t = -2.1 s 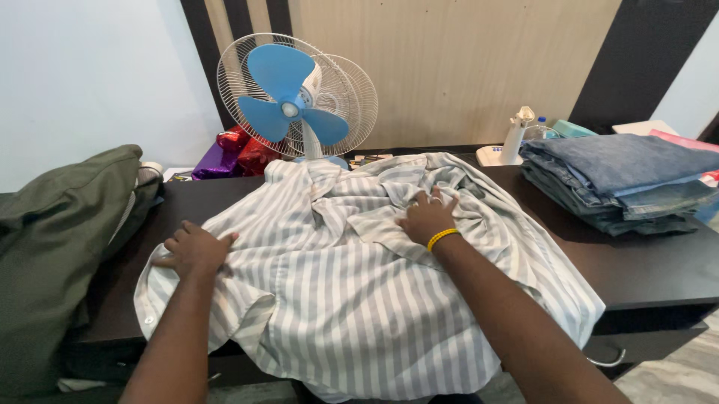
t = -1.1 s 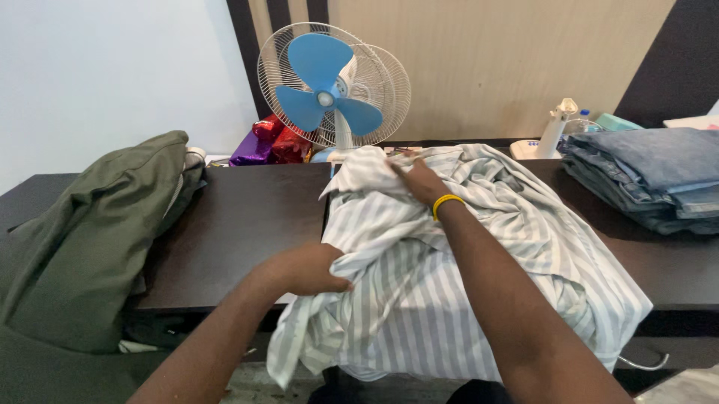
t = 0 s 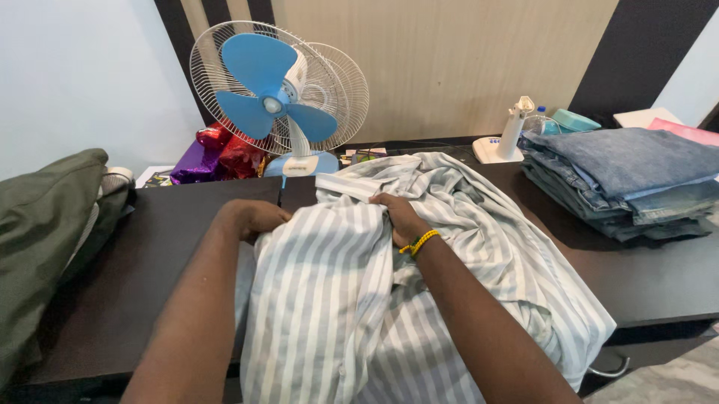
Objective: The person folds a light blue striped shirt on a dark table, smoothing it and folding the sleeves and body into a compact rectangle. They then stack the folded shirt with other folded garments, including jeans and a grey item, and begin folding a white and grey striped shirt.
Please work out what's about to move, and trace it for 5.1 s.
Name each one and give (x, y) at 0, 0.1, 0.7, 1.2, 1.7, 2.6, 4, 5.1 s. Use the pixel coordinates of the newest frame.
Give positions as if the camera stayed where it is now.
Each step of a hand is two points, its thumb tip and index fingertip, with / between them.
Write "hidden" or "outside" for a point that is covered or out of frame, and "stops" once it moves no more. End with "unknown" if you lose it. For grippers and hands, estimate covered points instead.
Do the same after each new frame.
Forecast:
white and grey striped shirt: (410, 286) (408, 280) (397, 284) (395, 287) (391, 287) (384, 282) (362, 275) (349, 281)
left hand: (294, 230)/(301, 232) (284, 205)/(287, 198) (250, 205)/(249, 211) (255, 272)/(247, 235) (212, 249)/(229, 256) (166, 242)/(179, 236) (269, 213)/(268, 184) (339, 232)/(339, 230)
right hand: (370, 196)/(358, 196) (375, 193)/(364, 196) (362, 199)/(378, 194) (364, 205)/(378, 202) (395, 215)/(380, 179) (376, 208)/(396, 224) (389, 203)/(389, 188) (415, 258)/(408, 239)

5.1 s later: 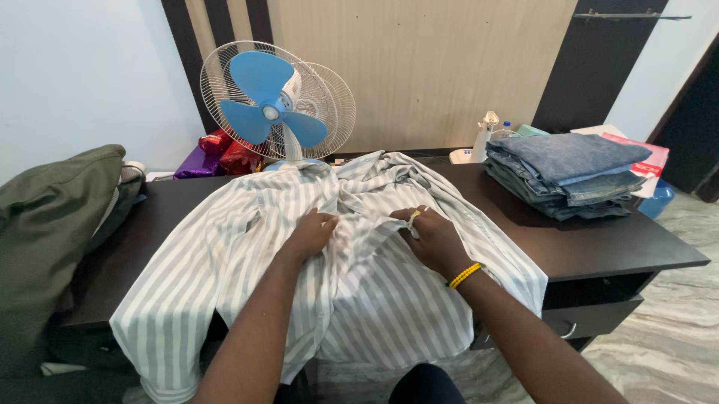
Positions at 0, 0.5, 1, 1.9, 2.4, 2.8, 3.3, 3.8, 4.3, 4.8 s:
white and grey striped shirt: (343, 258) (351, 251) (348, 251) (364, 256) (351, 257) (338, 255) (334, 256) (343, 248) (354, 253) (355, 252)
left hand: (333, 220)/(333, 220) (365, 216)/(359, 214) (359, 242)/(357, 249) (341, 195)/(343, 188) (277, 221)/(256, 207) (243, 236)/(224, 236) (304, 224)/(300, 206) (273, 208)/(242, 199) (251, 213)/(243, 203) (246, 223)/(238, 201)
right hand: (399, 230)/(393, 215) (420, 323)/(406, 299) (441, 231)/(449, 218) (439, 229)/(443, 219) (380, 255)/(396, 229) (367, 233)/(385, 212) (377, 258)/(382, 226) (394, 214)/(394, 192) (423, 199)/(436, 189) (423, 205)/(426, 189)

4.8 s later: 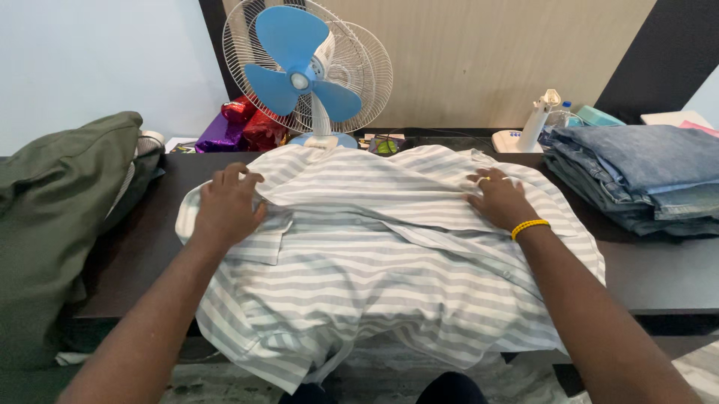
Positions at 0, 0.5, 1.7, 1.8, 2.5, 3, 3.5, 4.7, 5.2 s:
white and grey striped shirt: (382, 247) (386, 242) (386, 249) (387, 248) (376, 243) (380, 245) (382, 244) (403, 246) (398, 238)
left hand: (265, 208)/(257, 183) (249, 239)/(257, 219) (300, 247)/(298, 231) (274, 241)/(272, 228) (248, 223)/(241, 214) (238, 212)/(233, 215) (238, 213)/(230, 214) (272, 223)/(268, 213) (249, 207)/(244, 197)
right hand: (463, 198)/(467, 179) (450, 221)/(448, 193) (455, 247)/(445, 230) (460, 250)/(446, 226) (499, 259)/(493, 236) (547, 249)/(533, 240) (543, 236)/(557, 223) (278, 220)/(283, 209) (295, 191)/(277, 186)

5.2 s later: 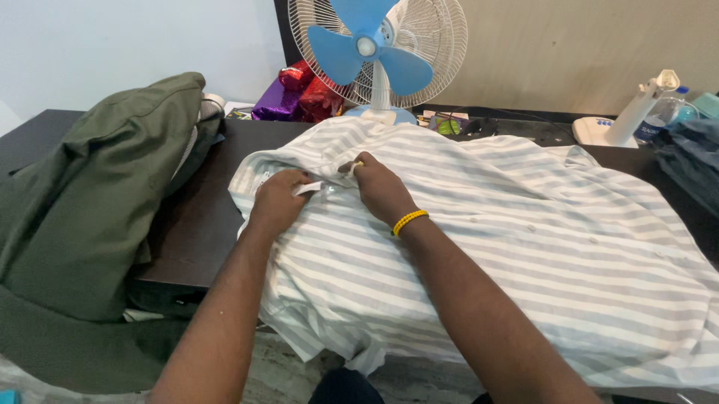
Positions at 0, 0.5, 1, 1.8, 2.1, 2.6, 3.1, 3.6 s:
left hand: (312, 190)/(307, 179) (293, 173)/(302, 160) (325, 190)/(322, 180) (317, 178)/(316, 160) (307, 171)/(288, 160) (321, 175)/(296, 156) (324, 182)/(306, 165) (287, 169)/(287, 168)
right hand: (362, 178)/(343, 171) (343, 201)/(355, 195) (348, 179)/(333, 166) (349, 191)/(326, 161) (356, 177)/(354, 168) (358, 196)/(344, 197) (357, 195)/(336, 191) (355, 189)/(336, 183)

